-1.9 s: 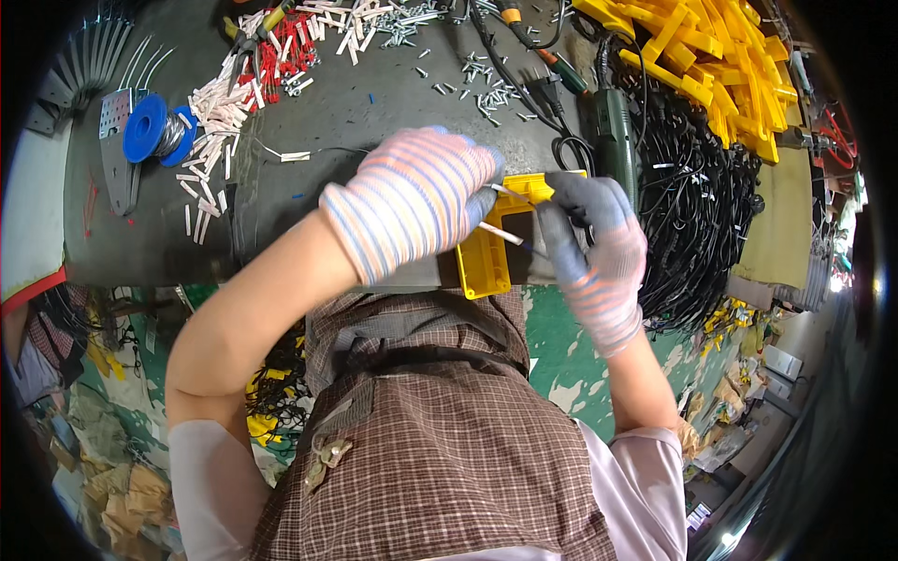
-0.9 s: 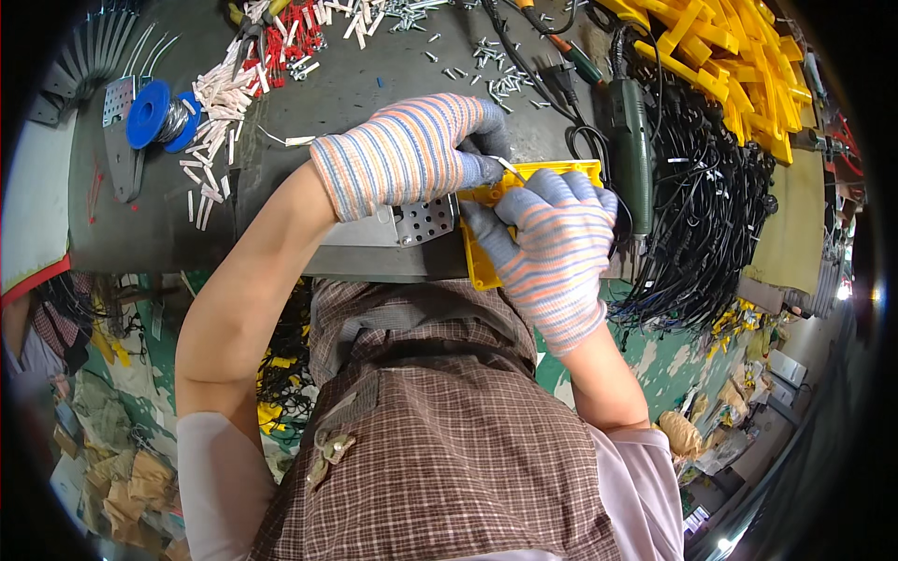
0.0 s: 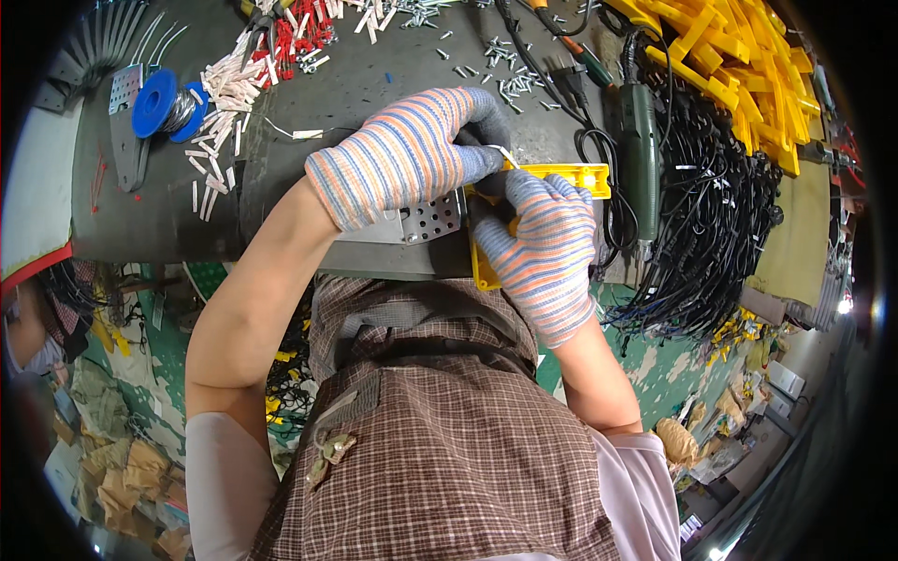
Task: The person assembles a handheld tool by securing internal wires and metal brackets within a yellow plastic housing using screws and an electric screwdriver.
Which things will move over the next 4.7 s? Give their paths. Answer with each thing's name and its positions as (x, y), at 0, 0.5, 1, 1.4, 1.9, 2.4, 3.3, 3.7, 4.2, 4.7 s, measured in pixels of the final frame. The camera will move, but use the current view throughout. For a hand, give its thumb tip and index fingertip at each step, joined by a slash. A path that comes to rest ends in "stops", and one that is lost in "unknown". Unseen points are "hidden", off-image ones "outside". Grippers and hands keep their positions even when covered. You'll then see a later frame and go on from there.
yellow tool housing with metal heating plate: (474, 210) (479, 213) (481, 213) (481, 213) (481, 207) (484, 203) (496, 214) (503, 222) (494, 209) (494, 209)
small green and orange screwdriver: (589, 63) (589, 63) (589, 63) (589, 63) (589, 63) (651, 71) (585, 183) (578, 188) (564, 205) (526, 102)
left hand: (495, 165)/(493, 149) (496, 170)/(490, 148) (492, 162)/(486, 140) (495, 161)/(482, 135) (476, 165)/(466, 143) (482, 157)/(468, 137) (496, 163)/(486, 137) (501, 168)/(494, 143) (711, 254)/(734, 168) (625, 289)/(644, 144)
right hand: (480, 215)/(493, 190) (509, 197)/(525, 190) (514, 195)/(526, 185) (514, 197)/(524, 183) (551, 163)/(547, 155) (648, 86)/(661, 74) (621, 206)/(587, 179) (627, 224)/(596, 195) (577, 206)/(556, 185) (585, 235)/(568, 216)

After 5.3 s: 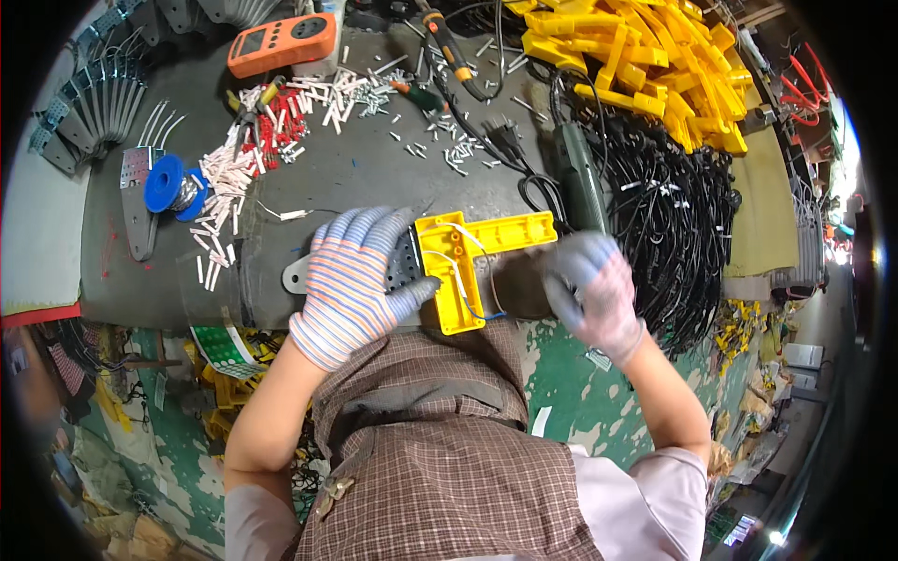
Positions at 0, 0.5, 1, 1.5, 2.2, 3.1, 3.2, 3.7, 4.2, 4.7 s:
yellow tool housing with metal heating plate: (438, 255) (380, 266) (374, 263) (382, 253) (372, 257) (395, 266) (390, 257) stops
yellow plastic housing cover: hidden hidden hidden hidden hidden hidden hidden hidden (672, 207) (570, 249)
black power cord with plug: (542, 196) (547, 189) (529, 153) (535, 157) (530, 158) (538, 169) (538, 164) (534, 148) stops
left hand: (420, 288)/(405, 213) (366, 304)/(350, 232) (363, 303)/(345, 224) (403, 256)/(387, 169) (401, 321)/(406, 293) (388, 291)/(404, 247) (384, 299)/(409, 246) (386, 292)/(422, 240) (389, 285)/(426, 237) (386, 284)/(419, 238)
right hand: (552, 279)/(547, 259) (554, 256)/(566, 239) (523, 244)/(512, 229) (528, 250)/(513, 230) (476, 262)/(465, 235) (427, 251)/(439, 223) (446, 249)/(454, 220) (583, 36)/(577, 18) (666, 183)/(619, 163) (486, 214)/(496, 213)

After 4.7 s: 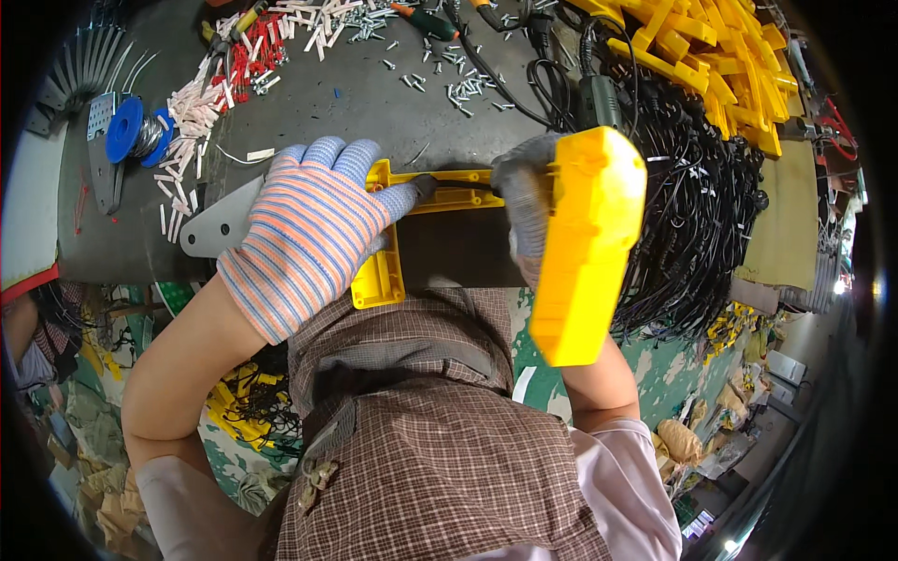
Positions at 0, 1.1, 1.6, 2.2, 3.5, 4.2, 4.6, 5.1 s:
yellow tool housing with metal heating plate: (379, 199) (339, 174) (350, 205) (342, 206) (342, 206) (333, 203) (345, 196) (336, 196)
yellow plastic housing cover: (592, 224) (401, 181) (408, 215) (403, 201) (403, 201) (396, 198) (407, 200) (397, 199)
left hand: (368, 236)/(412, 186) (393, 280)/(411, 210) (433, 294)/(440, 271) (381, 74)/(401, 49) (392, 311)/(389, 287) (409, 324)/(407, 291) (437, 325)/(413, 295) (394, 273)/(380, 236)
right hand: (496, 167)/(509, 167) (430, 179)/(430, 140) (353, 140)/(368, 112) (481, 124)/(485, 104) (462, 299)/(452, 275) (464, 203)/(463, 179) (384, 158)/(393, 149) (431, 75)/(441, 61)

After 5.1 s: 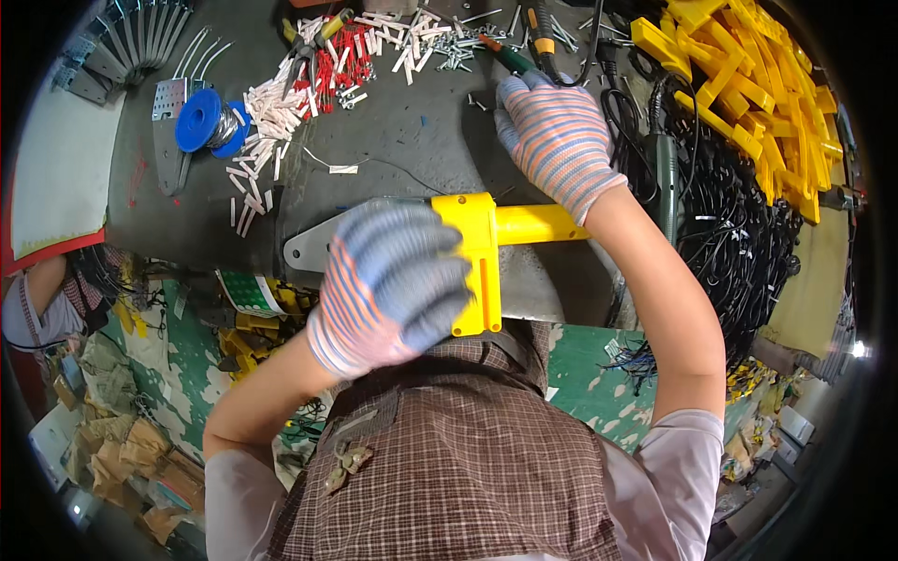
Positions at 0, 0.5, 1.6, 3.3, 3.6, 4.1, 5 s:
yellow tool housing with metal heating plate: (421, 224) (421, 224) (450, 265) (429, 240) (429, 240) (429, 240) (450, 253)
yellow plastic housing cover: (474, 238) (474, 238) (495, 263) (529, 251) (529, 251) (529, 251) (501, 266)
left hand: (459, 303)/(453, 270) (460, 94)/(479, 85) (571, 198)/(571, 185) (565, 229)/(580, 193) (569, 277)/(600, 258) (501, 173)/(512, 119) (523, 210)/(513, 193)
right hand: (507, 111)/(517, 97) (522, 128)/(524, 103) (569, 269)/(592, 251) (625, 140)/(633, 129) (596, 276)/(609, 246) (548, 273)/(566, 254) (511, 285)/(518, 256)

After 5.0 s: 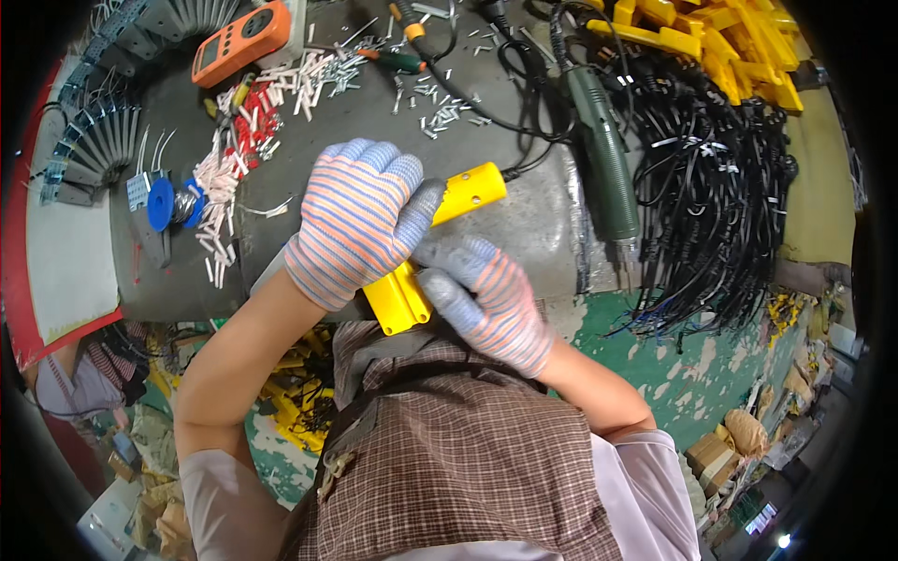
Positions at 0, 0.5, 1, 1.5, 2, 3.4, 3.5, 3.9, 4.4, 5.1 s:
yellow tool housing with metal heating plate: (372, 259) (340, 247) (351, 256) (362, 261) (361, 255) (395, 244) (388, 240) (346, 204) (356, 212) (349, 223)
yellow plastic housing cover: (398, 259) (415, 244) (419, 250) (420, 248) (420, 246) (424, 238) (419, 237) (379, 209) (375, 228) (363, 233)
green electric screwdriver: (605, 157) (635, 131) (643, 174) (518, 142) (608, 211) (306, 218) (239, 241) (506, 219) (485, 389) (451, 436)
left hand: (431, 198)/(413, 186) (451, 226)/(445, 175) (471, 245)/(459, 199) (477, 245)/(460, 196) (475, 239)/(460, 194) (425, 332)/(434, 305) (426, 327)/(435, 302) (431, 282)/(415, 233) (381, 247)/(387, 199) (385, 228)/(347, 169)
right hand: (436, 274)/(436, 244) (626, 153)/(635, 112) (705, 148)/outside (521, 187)/(480, 81) (619, 261)/(577, 112) (282, 260)/(264, 119) (267, 303)/(205, 190) (420, 238)/outside (486, 409)/(441, 238) (423, 387)/(405, 251)

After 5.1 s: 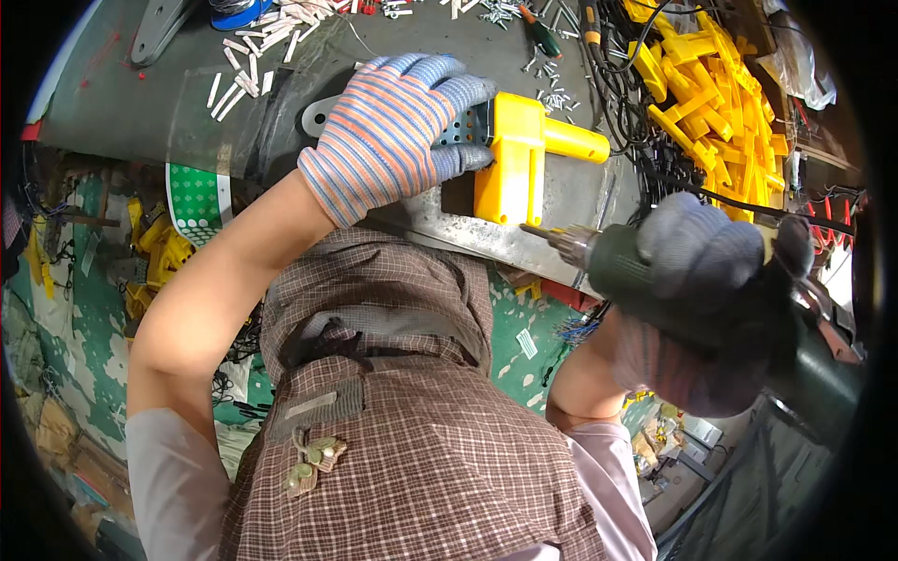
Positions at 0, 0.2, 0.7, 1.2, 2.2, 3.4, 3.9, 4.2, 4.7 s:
yellow tool housing with metal heating plate: (477, 129) (482, 130) (475, 130) (464, 187) stops
yellow plastic housing cover: (519, 147) (522, 147) (514, 149) (509, 209) (494, 201) (500, 206) stops
green electric screwdriver: (723, 309) (691, 286) (718, 269) (659, 249) (621, 241) (625, 232) (639, 227) (630, 216) (622, 203)
long silver screw: hidden hidden hidden (543, 178) (523, 174) (531, 177) (530, 178) (529, 180) hidden
long silver screw: hidden hidden hidden (533, 237) (517, 215) hidden hidden hidden hidden
left hand: (477, 155)/(482, 83) (481, 159)/(486, 84) (477, 165)/(482, 90) (470, 229)/(469, 141) (452, 227)/(462, 143) (446, 226)/(470, 145) (457, 240)/(460, 142) (458, 241)/(461, 147) (458, 238)/(467, 147)
right hand: (685, 284)/(689, 195) (700, 317)/(698, 196) (609, 318)/(654, 162) (733, 253)/(713, 201) (691, 244)/(669, 207) (690, 234)/(670, 194) (700, 230)/(679, 195) (696, 219)/(674, 187) (680, 199)/(662, 177)

